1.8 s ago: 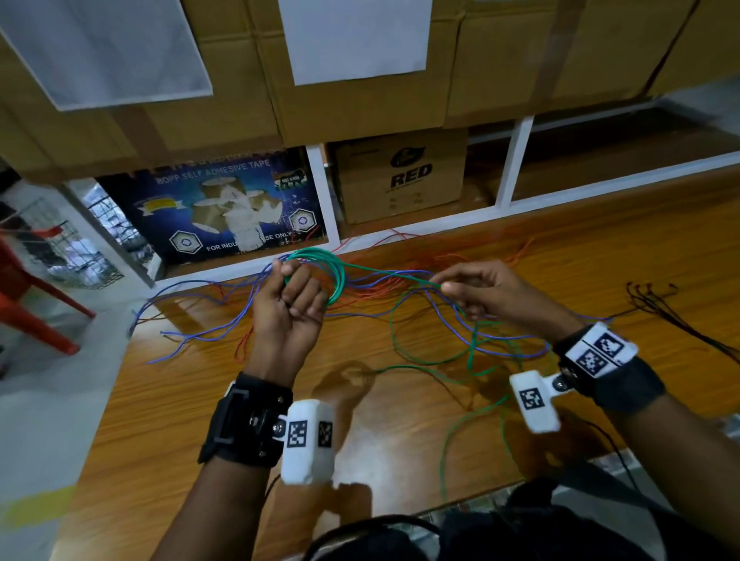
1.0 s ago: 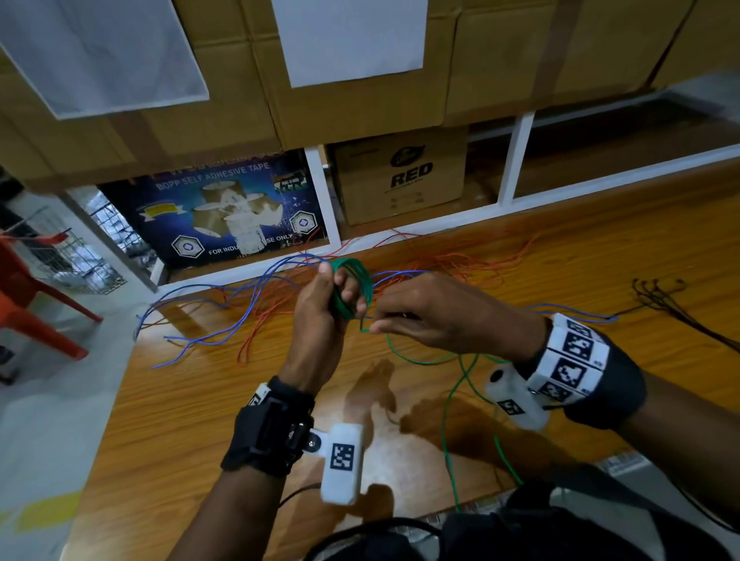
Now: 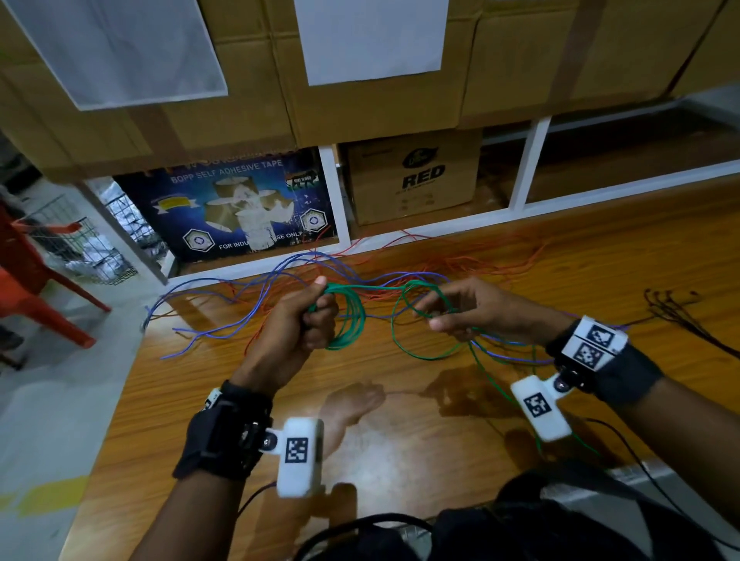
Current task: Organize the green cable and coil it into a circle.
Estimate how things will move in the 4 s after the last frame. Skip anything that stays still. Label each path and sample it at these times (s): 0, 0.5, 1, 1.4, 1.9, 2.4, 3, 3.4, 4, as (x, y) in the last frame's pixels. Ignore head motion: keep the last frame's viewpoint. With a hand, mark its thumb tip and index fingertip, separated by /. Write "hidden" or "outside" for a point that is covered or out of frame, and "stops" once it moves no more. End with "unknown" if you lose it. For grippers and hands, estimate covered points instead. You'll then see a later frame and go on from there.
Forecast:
green cable: (350, 312) (346, 306) (280, 275) (274, 285) (290, 293) (349, 303) (299, 306) (289, 287) (357, 303)
left hand: (320, 281)/(317, 305) (326, 272)/(321, 301) (229, 253)/(236, 276) (224, 261)/(230, 286) (242, 266)/(245, 292) (331, 271)/(327, 305) (258, 282)/(257, 309) (239, 264)/(246, 287) (323, 268)/(325, 296)
right hand: (431, 328)/(415, 314) (408, 287)/(398, 302) (441, 342)/(449, 344) (484, 287)/(489, 290) (486, 328)/(485, 310) (360, 288)/(360, 308) (508, 234)/(492, 248) (501, 277)/(502, 261) (396, 264)/(392, 279)

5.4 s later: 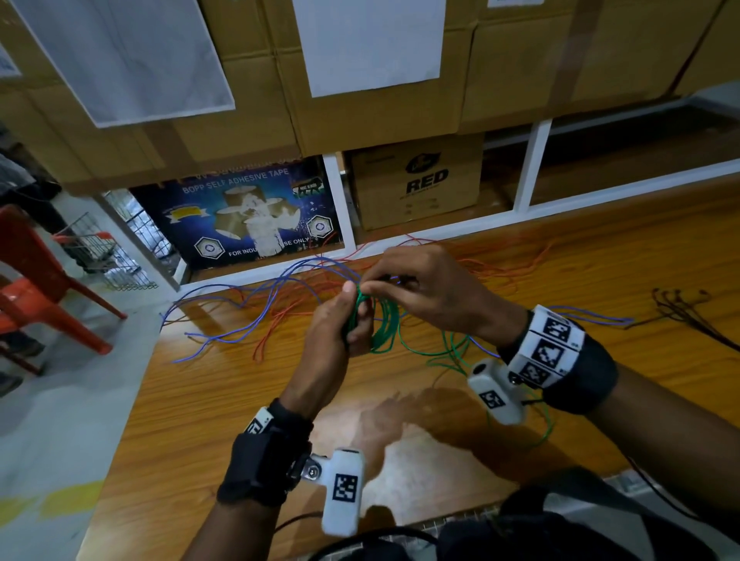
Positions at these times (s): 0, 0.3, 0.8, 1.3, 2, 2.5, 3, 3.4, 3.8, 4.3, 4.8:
green cable: (385, 322) (396, 325) (395, 327) (397, 324) (357, 311) (327, 303) (346, 302) (310, 300) (311, 294) (352, 302) (393, 331)
left hand: (350, 285)/(364, 317) (355, 290)/(362, 316) (356, 293)/(355, 316) (358, 291)/(356, 314) (313, 284)/(319, 302) (280, 284)/(290, 298) (303, 278)/(313, 296) (263, 278)/(270, 296) (265, 276)/(274, 290) (318, 280)/(328, 299) (359, 295)/(369, 320)
right hand: (365, 285)/(364, 285) (373, 284)/(376, 286) (398, 356)/(388, 319) (386, 362)/(378, 306) (431, 292)/(426, 293) (431, 309)/(427, 304) (384, 313)/(375, 317) (435, 286)/(427, 287) (442, 299)/(434, 293) (372, 339)/(377, 347) (375, 291)/(380, 285)

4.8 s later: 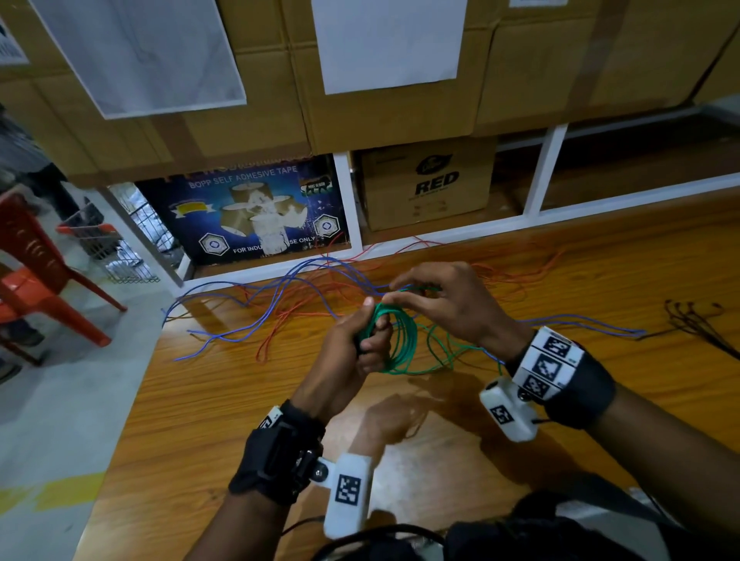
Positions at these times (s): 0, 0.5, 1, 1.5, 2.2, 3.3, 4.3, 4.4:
green cable: (404, 338) (403, 320) (354, 306) (328, 305) (408, 342) (294, 315) (310, 321) (304, 322)
left hand: (370, 300)/(380, 326) (360, 294)/(367, 319) (305, 285)/(309, 302) (278, 285)/(285, 302) (383, 308)/(398, 341) (244, 298)/(244, 319) (264, 299)/(267, 319) (257, 300)/(260, 318)
right hand: (387, 297)/(391, 290) (388, 318)/(390, 321) (434, 300)/(426, 306) (463, 320)/(457, 319) (404, 310)/(401, 314) (514, 299)/(532, 334) (428, 383)/(417, 387) (439, 350)/(426, 344)

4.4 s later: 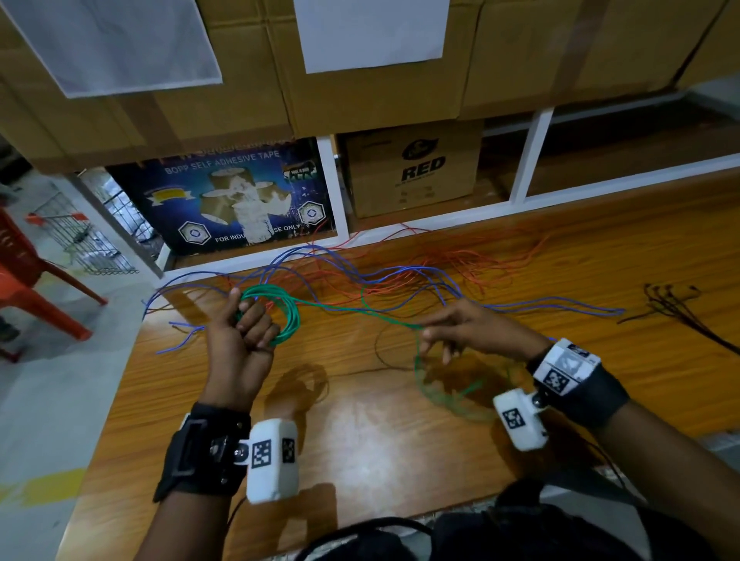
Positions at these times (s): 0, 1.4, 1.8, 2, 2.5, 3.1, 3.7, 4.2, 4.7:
green cable: (289, 311) (300, 304) (324, 303) (345, 308) (383, 337) (333, 338) (283, 316) (293, 338) (347, 340)
left hand: (239, 289)/(242, 308) (245, 282)/(253, 300) (282, 276)/(295, 296) (311, 281)/(322, 306) (350, 298)/(360, 328) (315, 309)/(299, 332) (253, 289)/(250, 302) (268, 312)/(259, 329) (328, 308)/(311, 335)
right hand: (426, 336)/(413, 331) (443, 299)/(439, 301) (376, 351)/(386, 360) (357, 344)/(360, 354) (364, 306)/(381, 289) (417, 314)/(425, 323) (455, 303)/(470, 325) (488, 273)/(481, 273) (395, 312)/(372, 301)

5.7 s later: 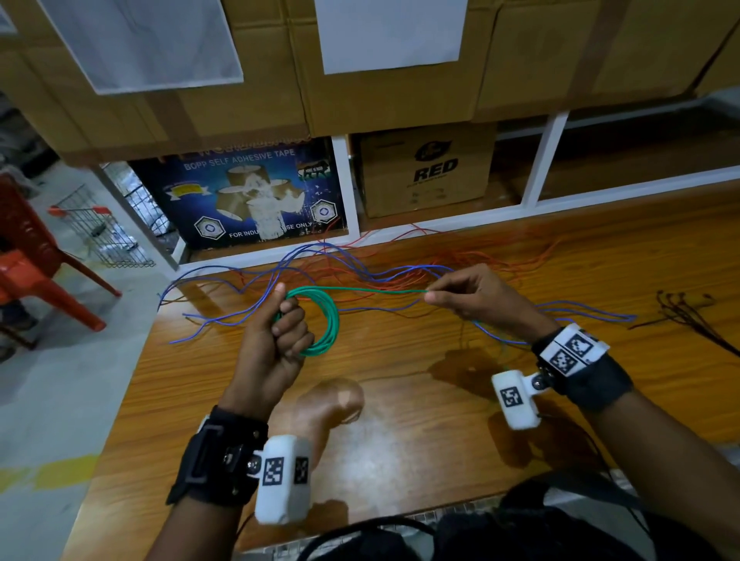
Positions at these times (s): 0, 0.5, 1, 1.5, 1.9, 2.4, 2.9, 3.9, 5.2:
green cable: (328, 317) (320, 311) (357, 327) (366, 344) (337, 350) (305, 350) (342, 348) (340, 333) (360, 336)
left hand: (279, 286)/(283, 308) (268, 284)/(284, 303) (336, 296)/(364, 319) (351, 319)/(329, 338) (332, 322)/(304, 348) (288, 324)/(273, 341) (326, 319)/(305, 340) (300, 301)/(302, 327) (339, 299)/(363, 315)
right hand: (429, 296)/(425, 299) (409, 347)/(421, 355) (355, 332)/(355, 338) (403, 334)/(402, 312) (434, 294)/(427, 304) (492, 287)/(484, 287) (443, 272)/(462, 306) (403, 291)/(399, 309) (357, 338)/(343, 327)

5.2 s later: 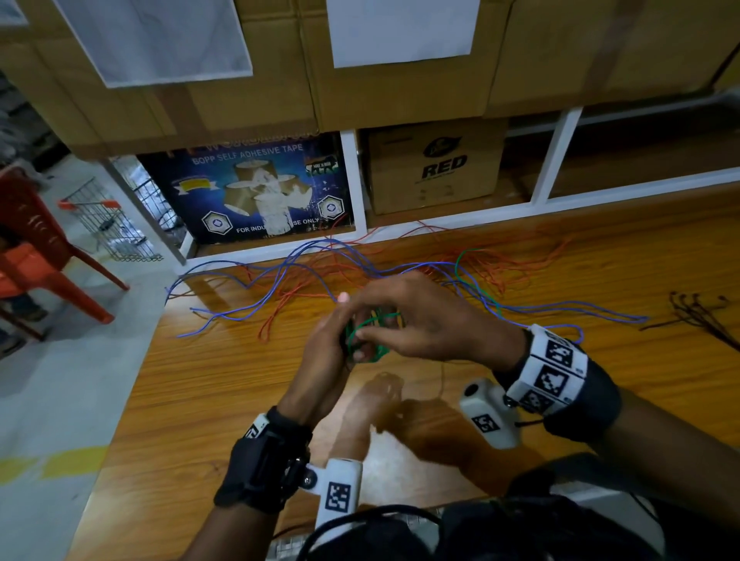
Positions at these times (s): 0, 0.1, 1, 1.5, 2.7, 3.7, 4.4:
green cable: (368, 333) (382, 338) (357, 321) (317, 303) (394, 344) (337, 304) (359, 309)
left hand: (346, 296)/(371, 312) (353, 299)/(374, 310) (308, 295)/(312, 319) (271, 287)/(280, 298) (366, 302)/(377, 321) (291, 279)/(297, 296) (333, 286)/(342, 309)
right hand: (365, 335)/(351, 324) (365, 328)/(365, 310) (420, 282)/(418, 284) (442, 291)/(437, 295) (367, 310)/(368, 305) (440, 299)/(429, 295) (379, 365)/(374, 369)

